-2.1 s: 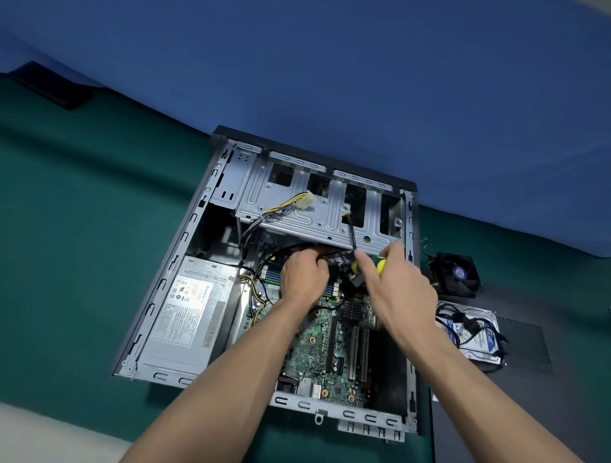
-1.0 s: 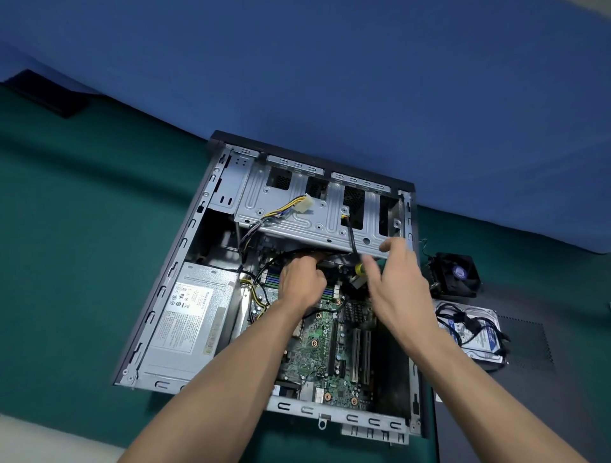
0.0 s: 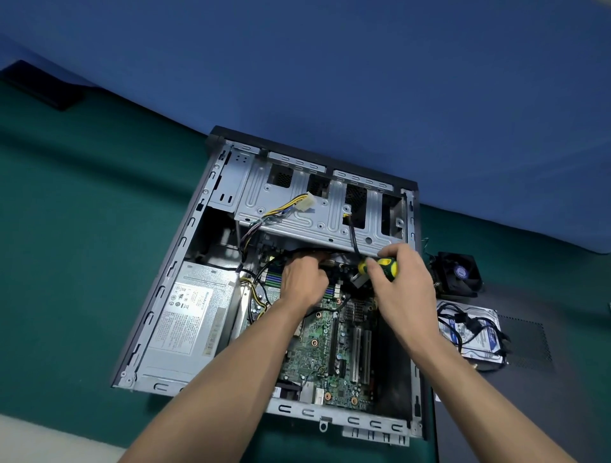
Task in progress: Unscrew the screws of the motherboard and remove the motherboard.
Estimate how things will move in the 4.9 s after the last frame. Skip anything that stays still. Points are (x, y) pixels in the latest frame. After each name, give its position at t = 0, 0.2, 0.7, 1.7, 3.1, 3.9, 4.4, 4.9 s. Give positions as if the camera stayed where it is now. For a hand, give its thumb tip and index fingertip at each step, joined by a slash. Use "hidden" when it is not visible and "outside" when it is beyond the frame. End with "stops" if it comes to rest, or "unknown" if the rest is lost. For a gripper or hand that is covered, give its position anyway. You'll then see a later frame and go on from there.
left hand: (315, 271)/(318, 280) (316, 271)/(318, 283) (317, 272)/(318, 285) (330, 268)/(329, 275) (323, 272)/(327, 274) (329, 271)/(331, 268) (325, 273)/(326, 279) (326, 272)/(326, 277)
right hand: (369, 257)/(378, 256) (376, 255)/(383, 248) (366, 264)/(387, 258) (359, 261)/(380, 260) (368, 270)/(379, 264) (375, 270)/(388, 255) stops

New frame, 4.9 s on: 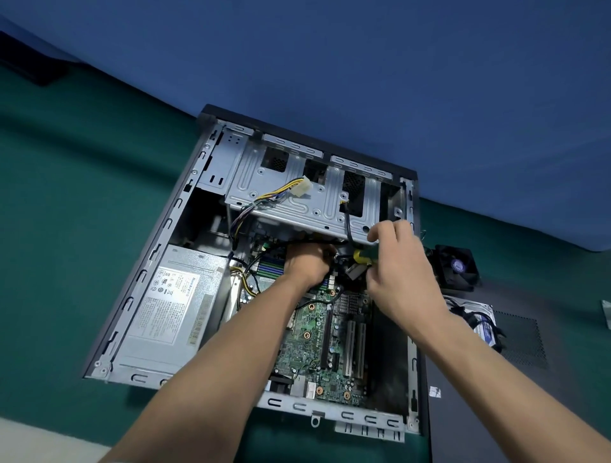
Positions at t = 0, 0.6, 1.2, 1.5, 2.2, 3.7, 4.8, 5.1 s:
yellow and green screwdriver: (362, 256) (374, 261) (383, 272) (384, 272) (382, 277) (379, 282) (364, 299) (416, 282)
left hand: (320, 263)/(321, 269) (327, 254)/(333, 253) (325, 250)/(342, 234) (346, 218)/(327, 229) (320, 257)/(323, 264) (336, 254)/(338, 248) (335, 274)/(327, 278) (337, 252)/(337, 260)
right hand: (372, 257)/(370, 236) (384, 261)/(387, 249) (392, 273)/(397, 262) (393, 275)/(398, 263) (392, 283)/(395, 266) (381, 290)/(389, 271) (371, 304)/(385, 315) (418, 293)/(438, 288)

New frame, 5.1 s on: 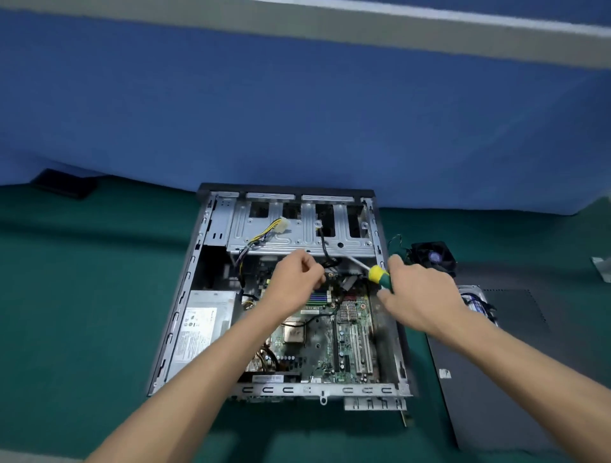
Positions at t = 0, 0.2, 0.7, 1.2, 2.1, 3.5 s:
yellow and green screwdriver: (376, 274) (391, 260) (445, 279) (442, 301) (411, 309) (297, 273)
small silver screw: hidden hidden (422, 288) (423, 313) (398, 318) hidden
left hand: (315, 267)/(315, 273) (339, 264)/(335, 269) (413, 295)/(410, 293) (420, 308)/(415, 306) (394, 296)/(398, 313) (277, 294)/(275, 285)
right hand: (380, 282)/(394, 274) (374, 269)/(390, 279) (422, 286)/(426, 297) (425, 308)/(430, 317) (404, 312)/(405, 320) (307, 269)/(318, 272)

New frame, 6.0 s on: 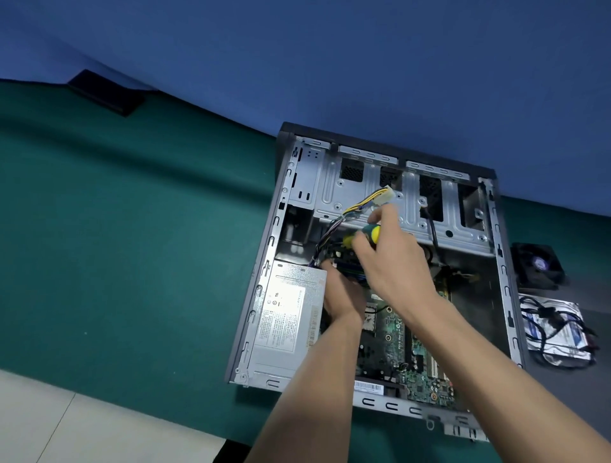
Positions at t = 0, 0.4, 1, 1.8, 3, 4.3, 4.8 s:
power cable bundle with white connector: (348, 212) (348, 212) (348, 212) (337, 214) (308, 206) (282, 181) (286, 221)
right hand: (357, 233)/(371, 227) (357, 228)/(382, 224) (363, 220)/(389, 221) (368, 235)/(374, 218) (368, 227)/(371, 222) (374, 240)/(371, 231) (372, 239)/(371, 228)

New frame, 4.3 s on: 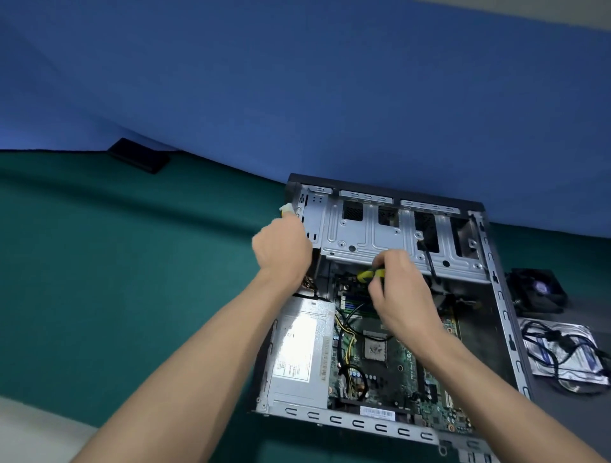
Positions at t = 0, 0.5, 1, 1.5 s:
power cable bundle with white connector: (291, 224) (296, 259) (334, 240) (334, 240)
left hand: (286, 231)/(287, 226) (268, 230)/(263, 230) (293, 223)/(295, 223) (342, 288)/(345, 297)
right hand: (375, 273)/(372, 265) (373, 272)/(372, 262) (365, 265)/(368, 260) (363, 268)/(367, 264)

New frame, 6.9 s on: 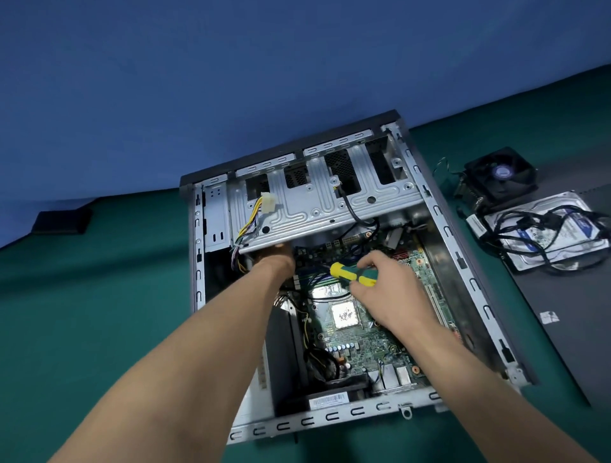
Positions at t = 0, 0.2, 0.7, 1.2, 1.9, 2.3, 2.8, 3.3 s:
yellow and green screwdriver: (341, 271) (338, 268) (324, 283) (308, 283) (299, 284) (292, 284) (272, 269) (273, 278)
power cable bundle with white connector: (243, 230) (265, 252) (207, 261) (231, 265) (233, 265) (233, 265) (236, 262) (238, 259)
left hand: (291, 276)/(279, 272) (291, 274)/(287, 274) (273, 286)/(266, 286) (274, 290)/(276, 285) (273, 294)/(265, 287) (272, 289)/(265, 283) (269, 294)/(270, 297) (265, 290)/(266, 287)
right hand: (349, 282)/(356, 267) (346, 271)/(354, 262) (339, 263)/(342, 271) (313, 260)/(322, 267) (304, 266)/(313, 267) (291, 262)/(305, 263) (258, 241)/(271, 224) (254, 253)/(276, 247)

